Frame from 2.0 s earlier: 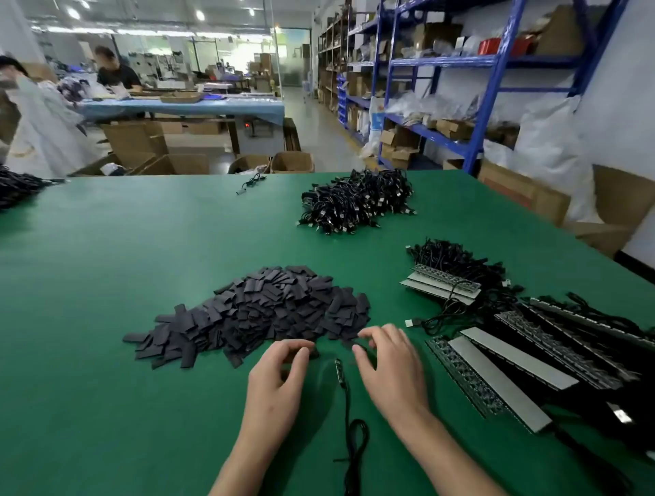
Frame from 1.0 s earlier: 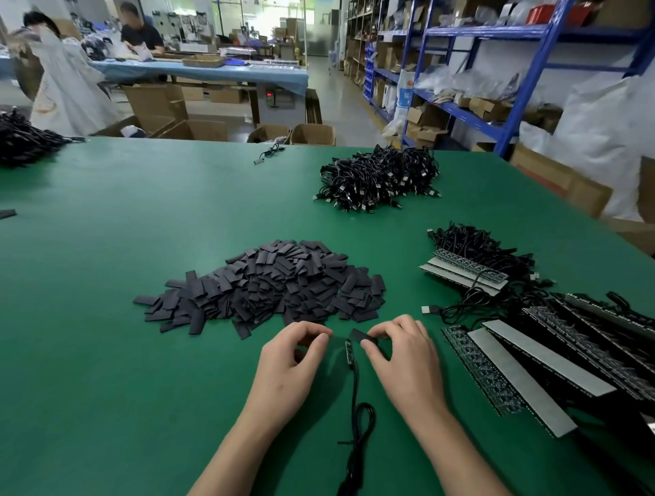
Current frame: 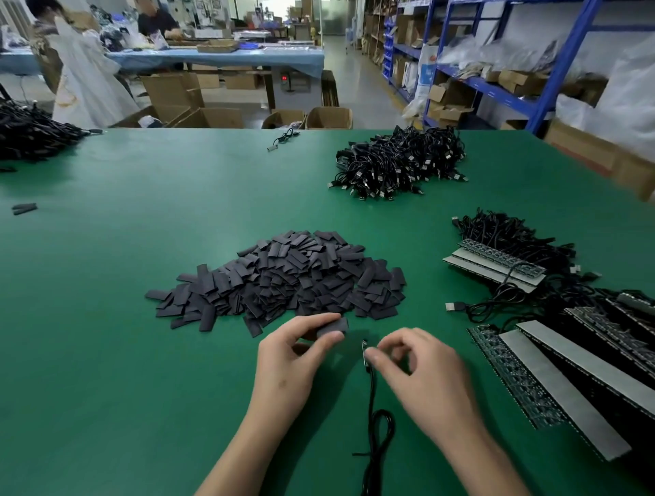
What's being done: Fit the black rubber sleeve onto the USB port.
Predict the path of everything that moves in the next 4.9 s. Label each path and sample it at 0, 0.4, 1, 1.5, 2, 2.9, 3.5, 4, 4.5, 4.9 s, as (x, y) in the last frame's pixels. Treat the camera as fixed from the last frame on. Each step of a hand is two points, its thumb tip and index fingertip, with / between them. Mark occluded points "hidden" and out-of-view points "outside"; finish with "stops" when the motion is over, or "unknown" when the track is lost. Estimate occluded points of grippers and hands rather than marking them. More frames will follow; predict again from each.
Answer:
black rubber sleeve: (332, 327) (333, 329) (337, 331) (338, 333) (344, 339) (348, 344) (352, 349) (354, 354) (355, 361) (354, 359)
black USB cable with small circuit board: (379, 432) (389, 419) (415, 414) (394, 337) (414, 359) (413, 363) (413, 363) (413, 366) (407, 373) (403, 370)
left hand: (338, 335)/(340, 318) (339, 338)/(341, 321) (343, 339)/(344, 325) (345, 341)/(346, 324) (350, 346)/(353, 328) (353, 351)/(357, 334) (355, 355)/(360, 339) (359, 360)/(364, 345) (366, 367)/(370, 351) (364, 363)/(367, 350)
right hand: (365, 349)/(380, 352) (367, 349)/(371, 347) (406, 320)/(370, 321) (389, 329)/(378, 303) (379, 343)/(375, 326) (380, 350)/(376, 333) (380, 352)/(377, 332) (381, 354)/(376, 333) (374, 360)/(368, 334) (402, 347)/(392, 344)

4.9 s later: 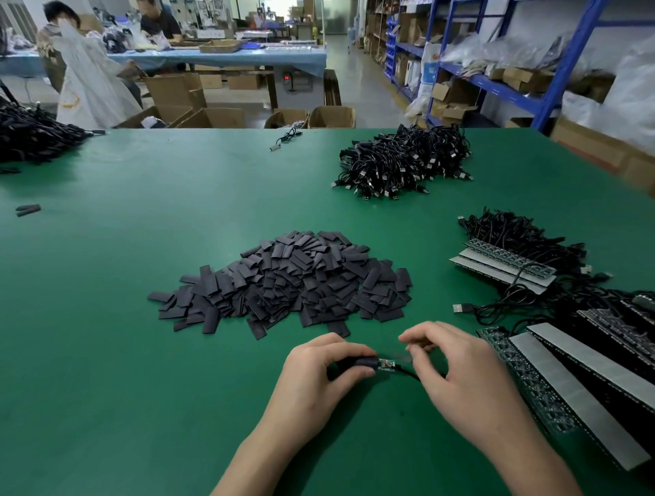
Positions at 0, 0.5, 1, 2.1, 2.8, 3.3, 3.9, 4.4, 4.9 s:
black rubber sleeve: (361, 363) (363, 361) (366, 366) (369, 369) (371, 368) (372, 367) (374, 359) (374, 344) (375, 346)
black USB cable with small circuit board: (411, 374) (429, 370) (424, 373) (423, 377) (431, 375) (429, 375) (432, 374) (421, 394) (413, 395)
left hand: (371, 367)/(374, 353) (371, 365)/(375, 353) (373, 369)/(377, 356) (381, 368)/(382, 356) (381, 371)/(382, 353) (380, 366)/(381, 351) (380, 367)/(375, 334) (358, 347)/(362, 326) (361, 345)/(361, 326)
right hand: (410, 351)/(400, 347) (394, 366)/(394, 376) (382, 369)/(380, 368) (384, 368)/(380, 380) (384, 371)/(385, 375) (385, 370)/(384, 380) (389, 362)/(386, 374) (384, 356)/(379, 369) (379, 363)/(391, 373)

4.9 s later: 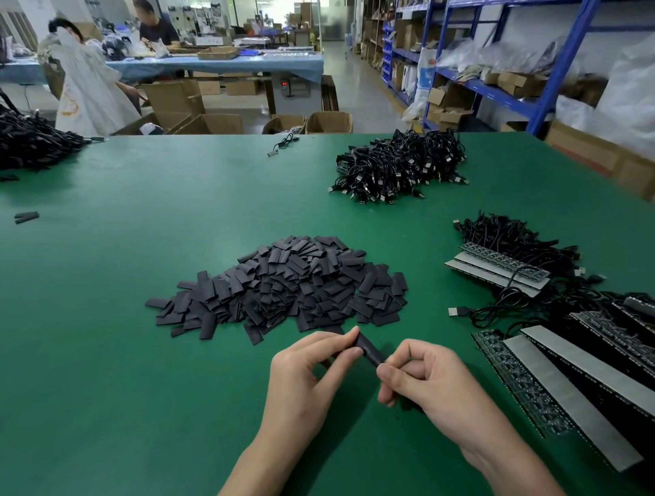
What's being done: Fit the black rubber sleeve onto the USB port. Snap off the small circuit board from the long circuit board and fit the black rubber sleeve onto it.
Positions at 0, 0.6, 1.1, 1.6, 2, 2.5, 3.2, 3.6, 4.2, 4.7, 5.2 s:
black rubber sleeve: (369, 350) (338, 328) (342, 212) (329, 216) stops
black USB cable with small circuit board: (407, 399) (398, 378) (386, 250) (361, 221) (367, 223) stops
pile of black rubber sleeves: (291, 285) (291, 285) (291, 285) (291, 285) (290, 289) (301, 299) (299, 304) stops
long circuit board with attached cables: (506, 262) (506, 262) (506, 262) (506, 262) (506, 262) (506, 262) (501, 258) (500, 260) (522, 259) (535, 211) (524, 240)
loosely looped black USB cable: (500, 304) (500, 304) (500, 304) (500, 304) (500, 304) (500, 304) (500, 304) (500, 304) (500, 304) (500, 304) (550, 279)
left hand: (356, 349)/(356, 330) (320, 327)/(322, 319) (299, 315)/(307, 310) (316, 321)/(323, 319) (221, 269)/(226, 264) (261, 261)/(258, 254) (325, 314)/(321, 285) (404, 376)/(400, 343) (401, 380)/(401, 357) (482, 358)/(471, 316) (540, 271)/(536, 262)
right hand: (375, 367)/(386, 377) (383, 389)/(393, 383) (376, 253)/(382, 254) (370, 218)/(373, 206) (321, 236)/(320, 230) (310, 257)/(306, 253) (478, 234)/(490, 232) (489, 267)/(516, 263) (546, 258)/(526, 263) (563, 210)/(554, 216) (532, 248)/(536, 243)

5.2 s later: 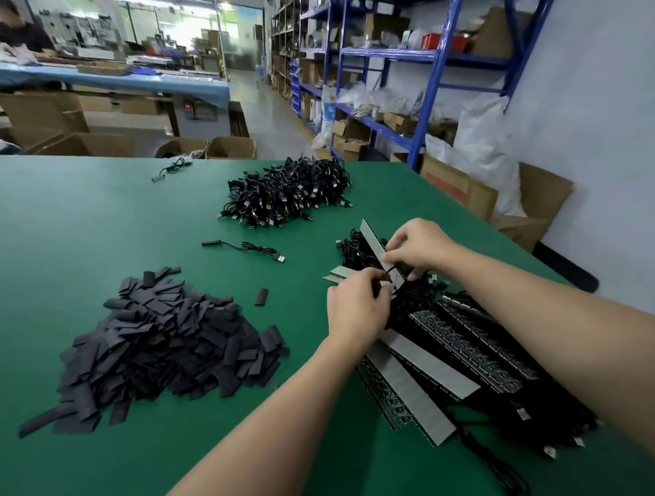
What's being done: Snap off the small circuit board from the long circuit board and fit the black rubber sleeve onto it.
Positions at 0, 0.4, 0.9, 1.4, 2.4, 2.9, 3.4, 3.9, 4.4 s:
long circuit board with attached cables: (383, 255) (387, 242) (407, 130) (322, 200) (258, 450) (268, 429) (254, 430) (258, 430) (257, 445)
black USB cable with small circuit board: hidden hidden hidden hidden outside outside outside outside (180, 436)
loosely looped black USB cable: (399, 286) (433, 279) hidden hidden hidden hidden hidden hidden hidden
left hand: (386, 281)/(386, 273) (435, 280)/(434, 270) (372, 245)/(373, 224) (358, 246)/(335, 198) (154, 472)/(166, 468) (215, 421)/(221, 433) (209, 422)/(211, 433) (188, 412)/(203, 410) (184, 365)/(196, 380)
right hand: (385, 262)/(387, 257) (384, 242)/(386, 242) (421, 122)/(413, 125) (335, 133)/(323, 184) (282, 459)/(302, 467) (248, 407)/(249, 388) (212, 433)/(226, 433) (207, 426)/(218, 429) (238, 345)/(217, 368)

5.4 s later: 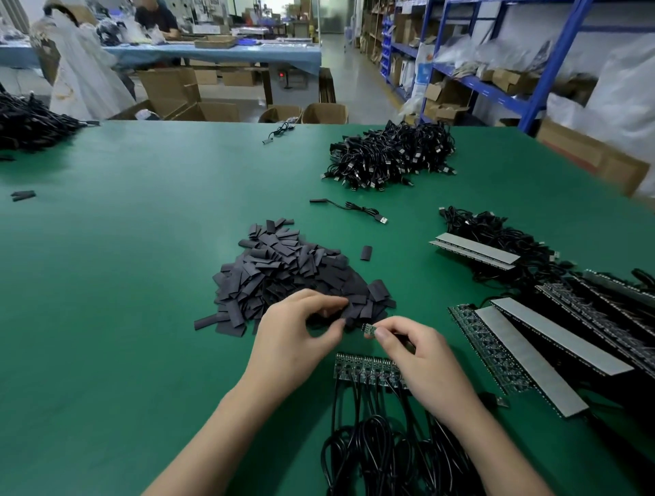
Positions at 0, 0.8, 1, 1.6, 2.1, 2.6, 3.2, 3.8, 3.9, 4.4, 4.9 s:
black USB cable with small circuit board: (407, 345) (407, 349) (404, 353) (402, 353) (402, 355) (402, 356) (399, 356) (397, 359) (396, 358) (403, 357) (406, 360)
black rubber sleeve: (333, 318) (336, 339) (339, 343) (341, 350) (342, 354) (340, 355) (342, 355) (348, 356) (348, 354) (345, 348) (346, 347)
left hand: (341, 320)/(347, 301) (332, 346)/(340, 330) (334, 348)/(344, 333) (339, 355)/(350, 341) (349, 360)/(351, 345) (347, 360)/(350, 346) (347, 361)/(351, 348) (355, 361)/(358, 348) (354, 358)/(357, 346) (350, 352)/(352, 340) (348, 351)/(353, 338)
right hand: (376, 329)/(368, 341) (373, 339)/(371, 338) (369, 345)/(368, 345) (369, 348)/(368, 347) (370, 353)/(368, 351) (368, 354)/(368, 353) (366, 357)/(368, 355) (361, 359)/(367, 352) (359, 363)/(364, 346) (369, 357)/(371, 346) (373, 349)/(378, 354)

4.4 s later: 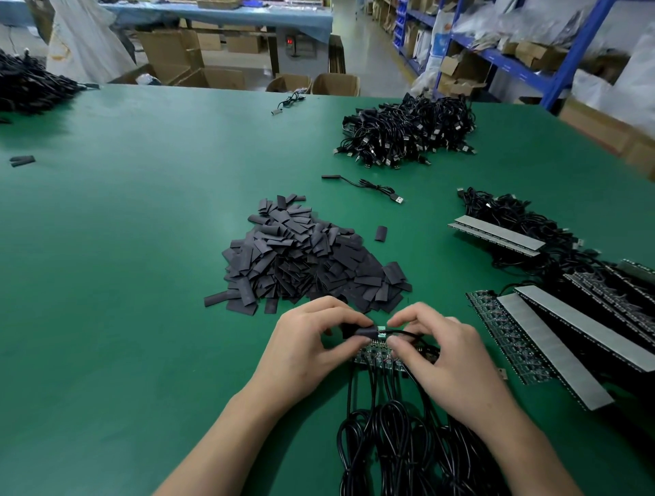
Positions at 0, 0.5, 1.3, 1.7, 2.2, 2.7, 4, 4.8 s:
black USB cable with small circuit board: (423, 343) (426, 346) (428, 344) (434, 342) (431, 339) (434, 330) (401, 264) (355, 187)
black rubber sleeve: (361, 331) (363, 330) (371, 323) (377, 311) (380, 311) (390, 315) (337, 244) (313, 170)
left hand: (367, 336)/(369, 323) (365, 335)/(370, 321) (367, 329)/(369, 306) (356, 315)/(355, 303) (359, 317)/(359, 304) (372, 326)/(372, 313) (323, 285)/(317, 273) (381, 366)/(365, 327)
right hand: (387, 341)/(390, 330) (391, 334)/(397, 339) (389, 328)/(385, 335) (394, 322)/(391, 333) (391, 322)/(391, 333) (402, 318)/(394, 325) (412, 275)/(413, 279) (360, 191)/(362, 194)

